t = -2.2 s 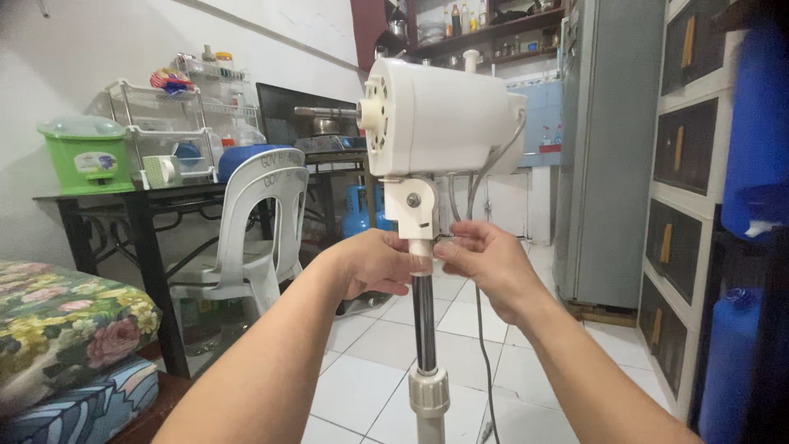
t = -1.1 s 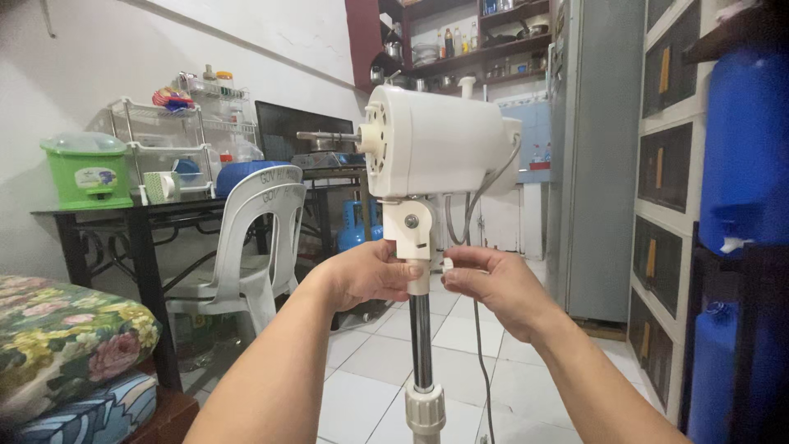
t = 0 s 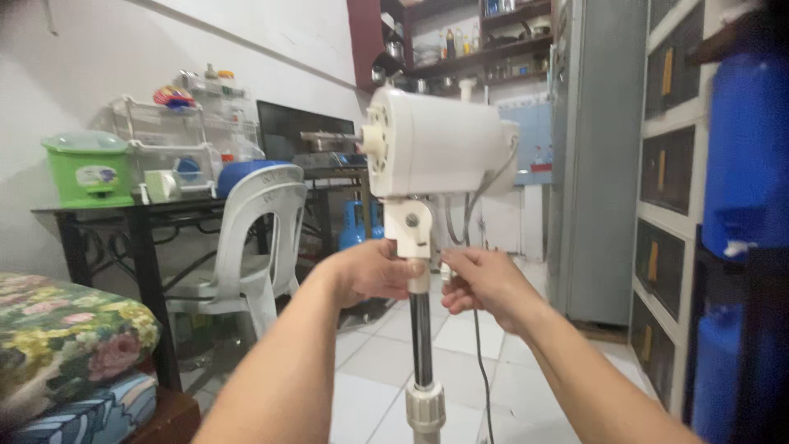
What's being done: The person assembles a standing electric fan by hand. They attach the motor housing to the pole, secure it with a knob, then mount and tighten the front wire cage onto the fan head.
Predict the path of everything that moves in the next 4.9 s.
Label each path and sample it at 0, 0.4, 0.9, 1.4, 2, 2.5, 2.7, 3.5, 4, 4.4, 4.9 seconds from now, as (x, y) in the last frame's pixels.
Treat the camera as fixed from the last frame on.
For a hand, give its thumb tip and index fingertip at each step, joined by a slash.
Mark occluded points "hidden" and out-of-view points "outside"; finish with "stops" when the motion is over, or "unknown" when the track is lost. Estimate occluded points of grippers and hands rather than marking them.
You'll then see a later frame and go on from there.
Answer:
right hand: (447, 254)/(439, 269) (448, 261)/(443, 263) (448, 266)/(442, 264) (448, 256)/(445, 258) (449, 267)/(447, 263) (451, 263)/(446, 261) (450, 258)/(451, 270) (447, 270)/(447, 255) (444, 252)/(447, 270) (442, 260)/(442, 260) (450, 261)/(446, 260)

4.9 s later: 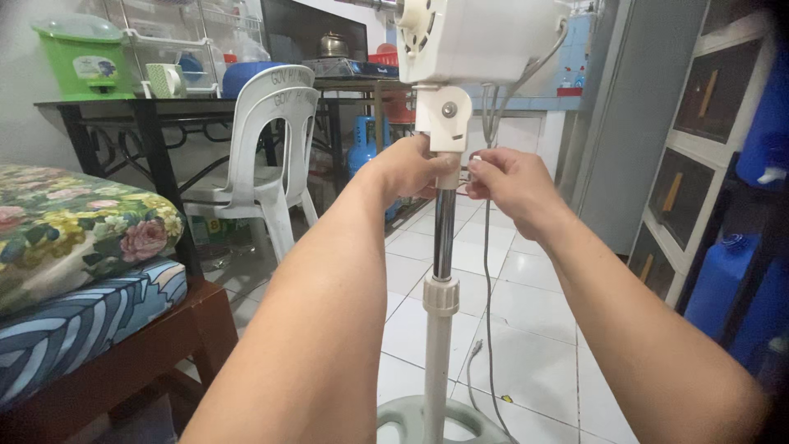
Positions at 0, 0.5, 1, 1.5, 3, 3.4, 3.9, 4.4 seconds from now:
left hand: (451, 163)/(439, 157) (455, 161)/(443, 158) (456, 161)/(448, 159) (456, 163)/(447, 158) (375, 243)/(358, 254) outside outside unknown
right hand: (473, 161)/(468, 162) (474, 153)/(476, 157) (481, 139)/(474, 173) (481, 142)/(476, 176) (350, 177)/(345, 164) outside outside unknown

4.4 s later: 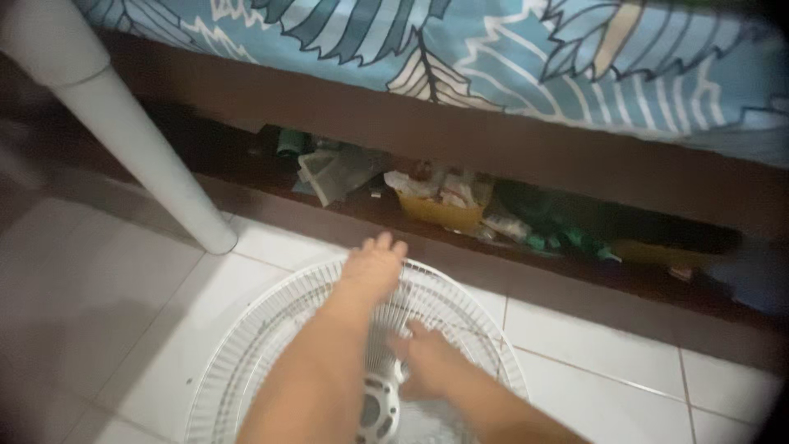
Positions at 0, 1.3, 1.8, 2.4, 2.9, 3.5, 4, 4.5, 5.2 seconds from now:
round white wire fan cage: (367, 405) (519, 363) hidden hidden hidden hidden hidden hidden hidden
left hand: (388, 283)/(398, 250) (737, 180)/(732, 184) unknown
right hand: (409, 394)/(386, 341) (673, 248)/(681, 229) unknown

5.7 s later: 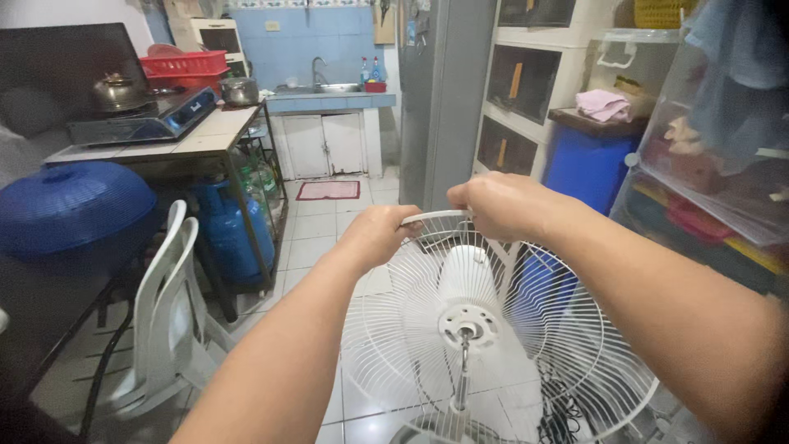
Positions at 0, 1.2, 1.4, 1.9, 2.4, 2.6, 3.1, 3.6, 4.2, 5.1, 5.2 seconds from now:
round white wire fan cage: (467, 328) (460, 327) (461, 325) (455, 319) (452, 327) (453, 340) (457, 329) stops
white plastic ring nut: hidden hidden hidden hidden hidden hidden hidden (469, 215) (468, 320) (449, 328) (448, 327)
left hand: (420, 227)/(420, 223) (478, 345)/(432, 321) (478, 324)/(437, 320) (465, 318)/(436, 326) (463, 330)/(432, 330) (464, 342)/(432, 336) (475, 333)/(437, 325) (473, 327)/(439, 326) (456, 323)/(434, 322) (449, 321)/(454, 322) (448, 322)/(452, 323)
right hand: (488, 221)/(463, 222) (474, 220)/(443, 209) (467, 216)/(439, 206) (465, 226)/(454, 217) (468, 231)/(450, 219) (467, 224)/(446, 215) (471, 231)/(441, 218) (454, 251)/(444, 219) (458, 319)/(463, 301) (468, 336)/(465, 351) (466, 337)/(463, 351)

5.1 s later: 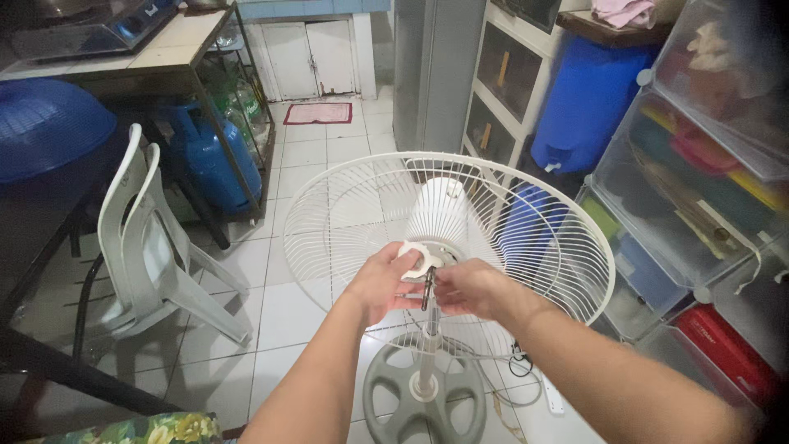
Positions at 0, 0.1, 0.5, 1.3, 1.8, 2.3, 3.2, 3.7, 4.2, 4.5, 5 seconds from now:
white plastic ring nut: (415, 259) (415, 258) (412, 304) (427, 270) stops
left hand: (415, 252)/(422, 252) (415, 253)/(421, 254) (405, 313)/(407, 299) (427, 271)/(418, 280) (426, 270)/(429, 277) (428, 263)/(425, 271) (431, 261)/(425, 267) stops
right hand: (439, 266)/(437, 281) (438, 267)/(435, 280) (440, 268)/(435, 280) (438, 262)/(428, 271) (439, 261)/(430, 275) (440, 261)/(436, 277) (428, 255)/(395, 233) (427, 226)/(389, 201) (412, 165)/(372, 130) (415, 160)/(394, 150) (426, 156)/(402, 142)

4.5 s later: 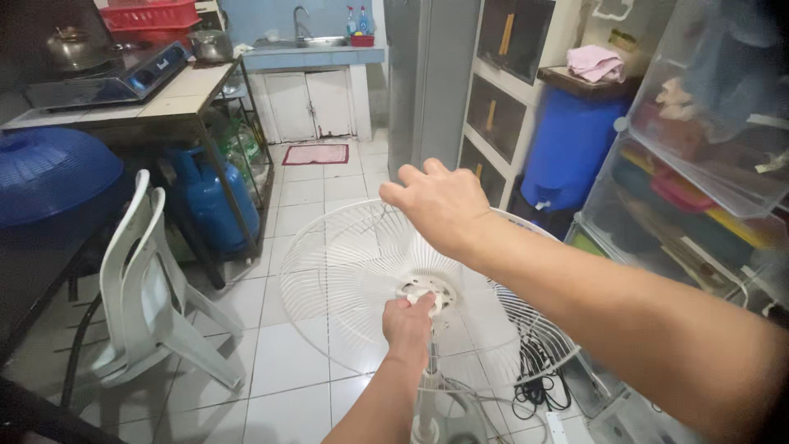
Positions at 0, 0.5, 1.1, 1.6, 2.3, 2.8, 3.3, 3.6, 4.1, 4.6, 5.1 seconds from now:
left hand: (433, 295)/(417, 303) (435, 297)/(419, 303) (438, 300)/(422, 310) (431, 294)/(413, 296) (434, 304)/(415, 301) (434, 292)/(415, 281) (426, 281)/(410, 277) (423, 277)/(410, 290) (422, 282)/(424, 291) (441, 290)/(403, 284) (429, 284)/(408, 299)
right hand: (415, 205)/(395, 197) (425, 201)/(403, 189) (429, 198)/(406, 183) (405, 205)/(383, 195) (435, 195)/(412, 185) (462, 228)/(449, 178) (467, 191)/(450, 180) (469, 190)/(456, 179) (469, 193)/(456, 180) stops

